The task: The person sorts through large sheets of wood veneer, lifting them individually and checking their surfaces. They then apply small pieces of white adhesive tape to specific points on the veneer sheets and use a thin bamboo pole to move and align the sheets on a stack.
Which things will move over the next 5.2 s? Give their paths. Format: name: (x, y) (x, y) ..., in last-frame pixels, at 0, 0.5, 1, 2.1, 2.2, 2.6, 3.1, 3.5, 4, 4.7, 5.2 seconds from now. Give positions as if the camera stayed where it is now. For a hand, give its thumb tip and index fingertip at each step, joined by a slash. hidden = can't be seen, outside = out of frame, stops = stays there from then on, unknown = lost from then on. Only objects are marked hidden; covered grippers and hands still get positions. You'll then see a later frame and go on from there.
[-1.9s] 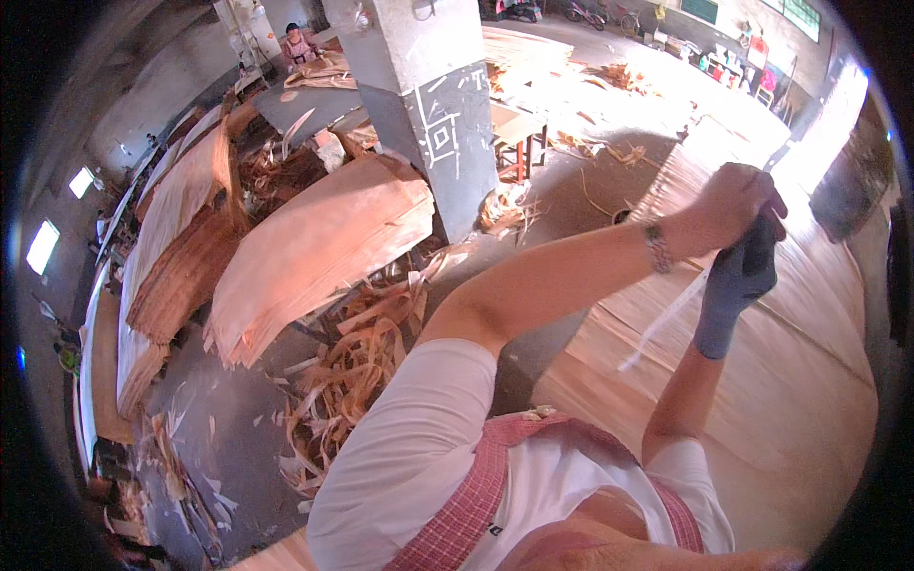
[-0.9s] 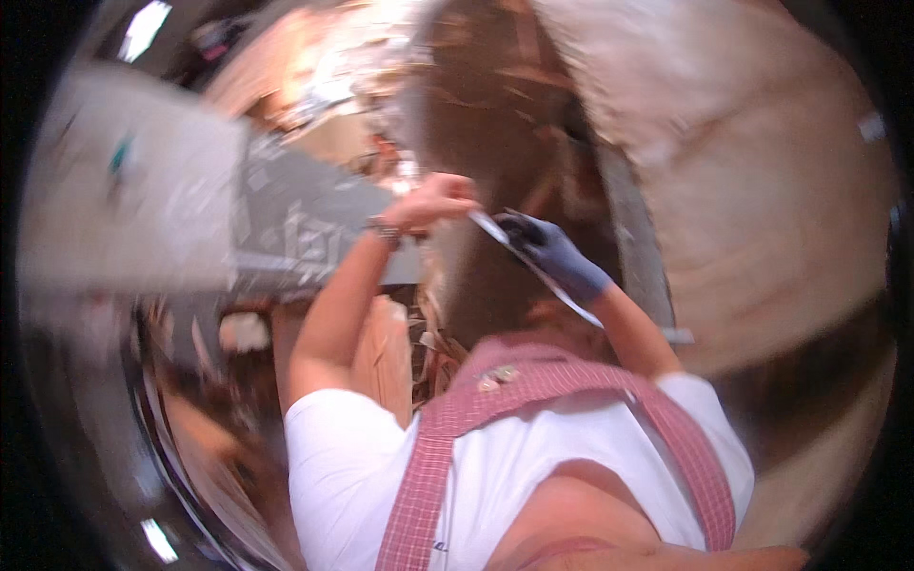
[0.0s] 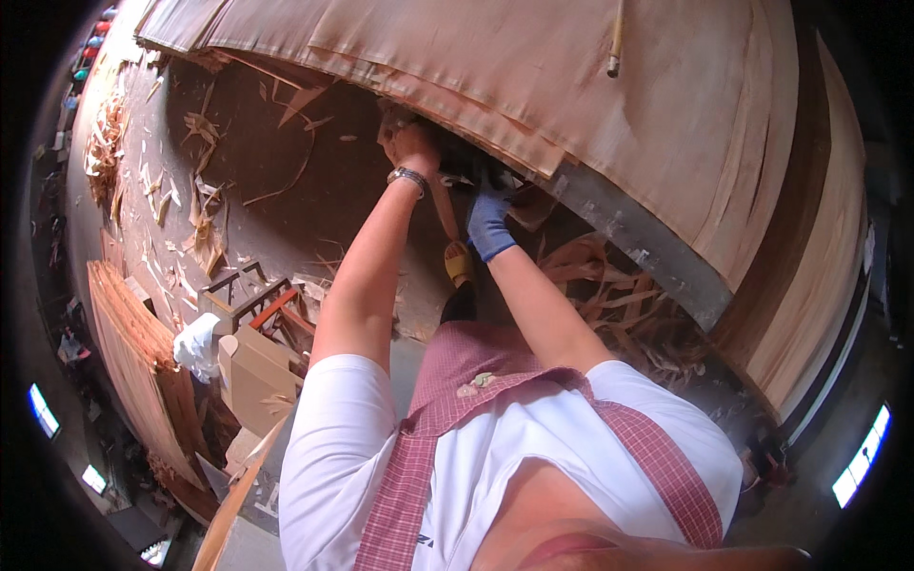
white tape strip: (454, 177) (239, 172) (482, 355) (714, 257) (709, 244) (713, 239) (706, 236) (702, 235) (778, 193) (773, 135) (772, 100)
small knife: (527, 241) (508, 278) (483, 325) (740, 267) (741, 253) (751, 245) (729, 240) (729, 249) (768, 130) (728, 58) (749, 49)
left hand: (435, 134)/(427, 132) (133, 219)/(132, 226) (471, 379)/(451, 384) (697, 233)/(686, 226) (682, 212)/(669, 203) (674, 213)/(668, 202) (687, 229)/(688, 217) (722, 276)/(727, 253) (764, 181)/(771, 154) (733, 83)/(731, 65) (735, 92)/(729, 75)
right hand: (483, 162)/(485, 158) (490, 149)/(476, 137) (484, 356)/(469, 353) (737, 283)/(726, 276) (739, 267)/(729, 264) (750, 261)/(742, 265) (726, 254)/(722, 258) (729, 255)/(727, 248) (764, 139)/(761, 144) (732, 71)/(730, 81) (754, 56)/(748, 47)

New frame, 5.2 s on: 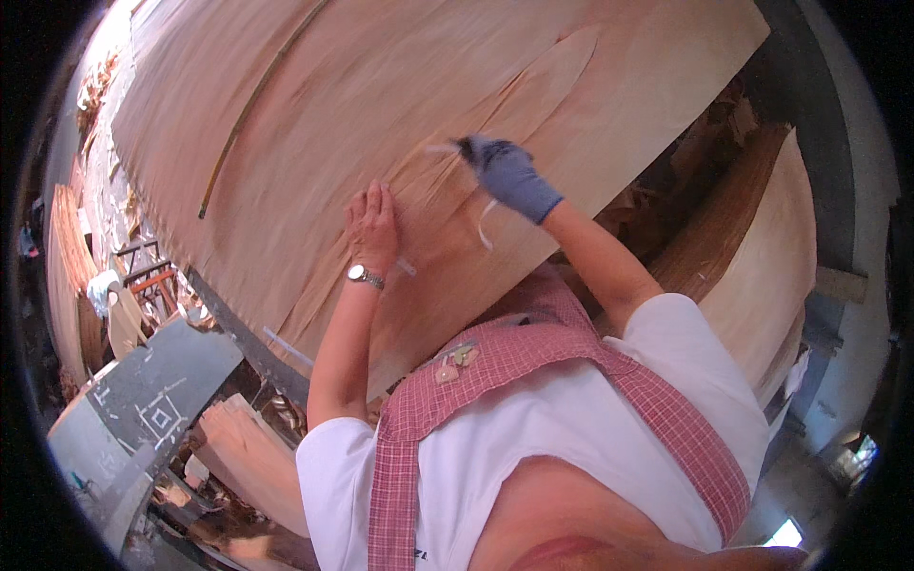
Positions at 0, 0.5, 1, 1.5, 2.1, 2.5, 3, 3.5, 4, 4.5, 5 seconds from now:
white tape strip: (483, 218) (526, 162) (608, 89) hidden hidden hidden hidden hidden hidden hidden hidden
small knife: (463, 146) (524, 102) (602, 39) (587, 89) (564, 120) (536, 180) (497, 187) (333, 225) (351, 252) (264, 296) (276, 198)
thin bamboo pole: (250, 100) (250, 100) (250, 100) (250, 100) (250, 100) (250, 100) (250, 100) (250, 100) (250, 100) (250, 100) (392, 51)
large wood veneer sheet: (386, 136) (386, 136) (386, 136) (386, 136) (386, 136) (386, 136) (386, 136) (386, 136) (386, 136) (386, 136) (247, 127)
left hand: (386, 210)/(384, 189) (497, 122)/(504, 94) (587, 57)/(596, 31) (580, 98)/(584, 75) (557, 160)/(551, 122) (465, 174)/(451, 146) (459, 224)/(452, 199) (327, 275)/(312, 260) (311, 321)/(279, 295) (170, 184)/(154, 168) (159, 150)/(149, 138)
right hand: (465, 155)/(468, 143) (523, 104)/(523, 106) (595, 48)/(605, 47) (587, 92)/(583, 88) (557, 126)/(564, 121) (524, 192)/(519, 197) (491, 203)/(488, 200) (323, 244)/(340, 230) (336, 258)/(359, 248) (258, 291)/(265, 283) (261, 192)/(273, 187)

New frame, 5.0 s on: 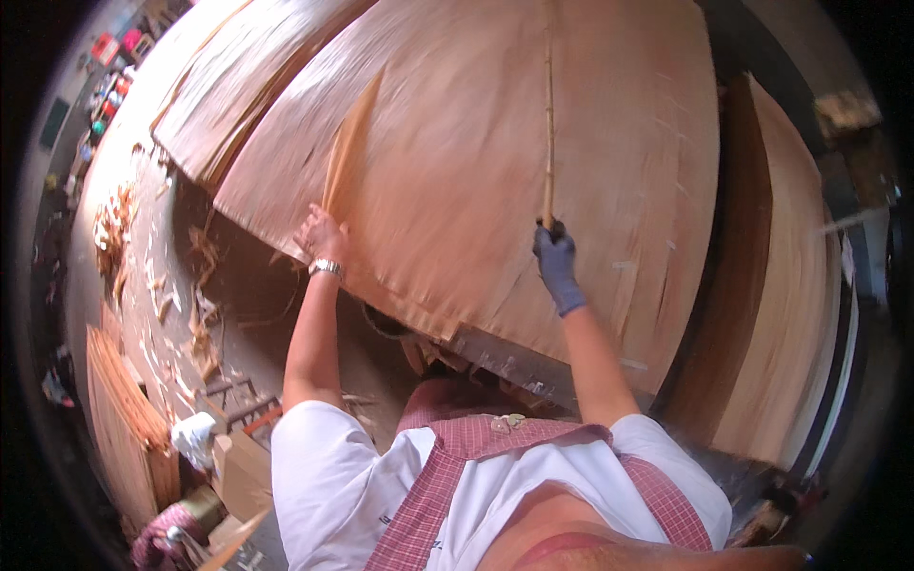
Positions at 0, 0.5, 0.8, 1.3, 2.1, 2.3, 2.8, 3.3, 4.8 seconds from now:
small knife: (553, 228) (598, 376) (632, 374) (714, 417) (778, 450) (787, 455) (780, 461) (786, 451) (766, 448)
thin bamboo pole: (550, 114) (632, 231) (637, 352) hidden hidden hidden hidden hidden hidden
large wood veneer sheet: (478, 178) (621, 210) (673, 210) (698, 232) (786, 360) (795, 358) (804, 383) (800, 378) (766, 396)
left hand: (337, 221)/(313, 209) (587, 229)/(584, 222) (665, 279)/(659, 273) (710, 342)/(697, 330) (657, 383)/(661, 370) (685, 368)/(685, 369) (738, 421)/(732, 410) (728, 414)/(723, 410) (720, 435)/(718, 435)
right hand: (535, 227)/(538, 223) (591, 383)/(602, 371) (620, 376)/(643, 361) (653, 340)/(651, 338) (777, 445)/(773, 444) (789, 450)/(783, 452) (781, 459)/(781, 454) (786, 449)/(786, 445) (765, 446)/(768, 441)

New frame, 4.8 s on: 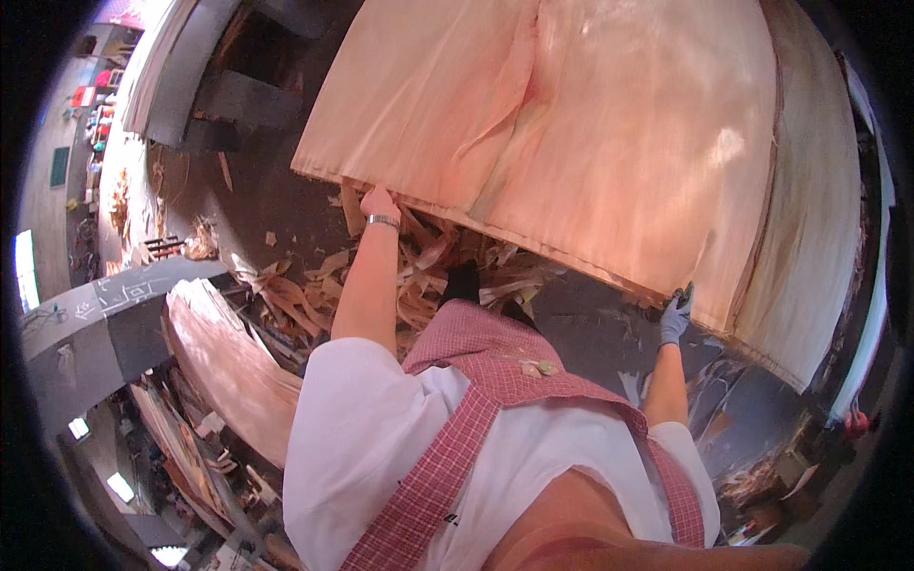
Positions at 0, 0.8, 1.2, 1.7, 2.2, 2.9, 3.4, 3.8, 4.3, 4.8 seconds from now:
small knife: (685, 295) (677, 300) (670, 298) hidden hidden hidden hidden (749, 165) (767, 175) (744, 190)
thin bamboo pole: hidden hidden hidden (669, 343) (804, 143) (769, 67) (764, 88) (753, 58) (779, 85) (772, 103)
large wood veneer sheet: (557, 121) (565, 168) (579, 161) (644, 103) (648, 83) (625, 31) (644, 41) (627, 60) (652, 52) (655, 47)
left hand: (380, 180)/(382, 182) (365, 182)/(368, 188) (370, 171)/(375, 181) (513, 236)/(518, 204) (515, 238)/(515, 209) stops
right hand: (679, 290)/(690, 282) (668, 290)/(682, 282) (663, 294)/(678, 288) (654, 356)/(659, 363) (766, 253)/(766, 266) (763, 160)/(765, 182) (757, 190)/(759, 205) (745, 155)/(734, 172) (763, 164)/(761, 178) (765, 199)/(767, 212)

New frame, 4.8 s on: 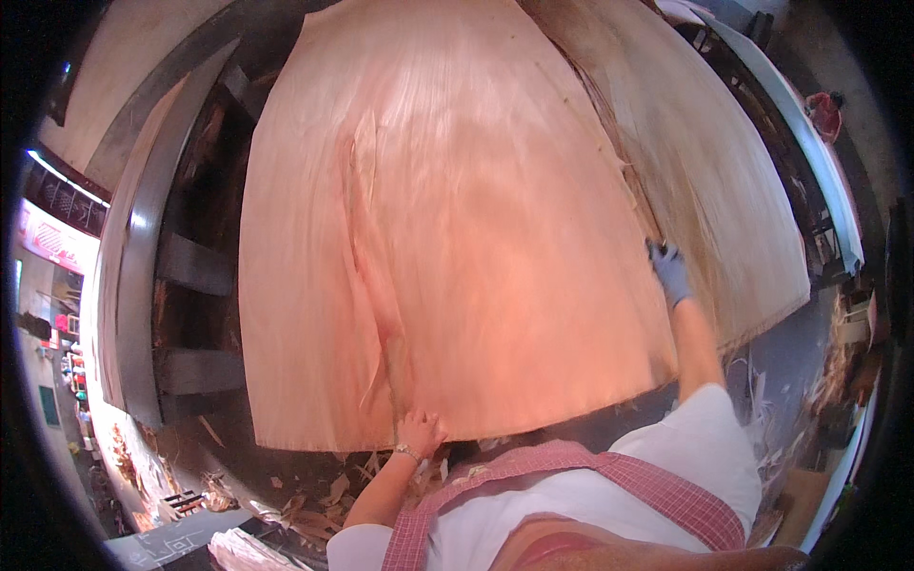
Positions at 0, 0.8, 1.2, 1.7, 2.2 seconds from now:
small knife: (623, 252) (597, 312) (595, 313) (592, 313) hidden
thin bamboo pole: (600, 143) (544, 179) (554, 189) (560, 211) (513, 171)
large wood veneer sheet: (443, 228) (432, 279) stops
torn reddish veneer strip: (368, 271) (368, 271) (378, 262) (367, 373) (405, 501)
left hand: (443, 435)/(436, 416) (432, 390)/(415, 380) (392, 315)/(366, 303) (361, 457)/(364, 452) (394, 550)/(393, 557)
right hand: (647, 241)/(657, 247) (586, 302)/(589, 319) (585, 308)/(593, 314) (582, 306)/(591, 317) (581, 301)/(591, 307)

